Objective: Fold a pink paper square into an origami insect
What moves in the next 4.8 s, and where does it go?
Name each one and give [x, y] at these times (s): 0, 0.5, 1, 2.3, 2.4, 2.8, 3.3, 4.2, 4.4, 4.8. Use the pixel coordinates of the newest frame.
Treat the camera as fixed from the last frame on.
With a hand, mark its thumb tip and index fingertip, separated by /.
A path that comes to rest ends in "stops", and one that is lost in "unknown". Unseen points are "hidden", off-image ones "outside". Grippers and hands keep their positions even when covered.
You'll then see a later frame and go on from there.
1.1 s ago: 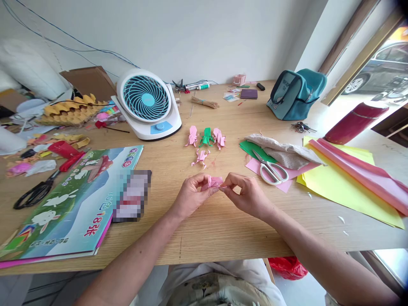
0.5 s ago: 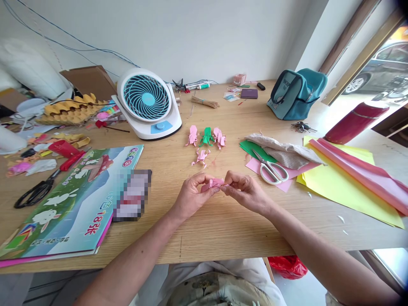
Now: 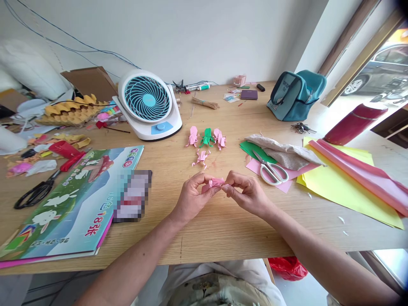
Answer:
partly folded pink paper origami: [216, 183] [216, 180] [219, 183] [221, 185] [221, 185] [221, 184] [218, 186] [223, 185] [223, 186] [224, 188]
left hand: [221, 187]/[220, 185] [224, 187]/[209, 191] [227, 194]/[215, 188] [221, 186]/[215, 186] [221, 187]/[215, 186] [223, 188]/[217, 189] [219, 184]/[215, 187] [217, 184]/[215, 187] [216, 184]/[213, 188] [219, 182]/[216, 186]
right hand: [222, 187]/[228, 195] [222, 184]/[228, 196] [218, 187]/[226, 191] [219, 184]/[224, 186] [220, 183]/[224, 186] [218, 184]/[226, 187] [215, 189]/[219, 190] [219, 187]/[221, 189] [219, 186]/[221, 190] [223, 187]/[218, 189]

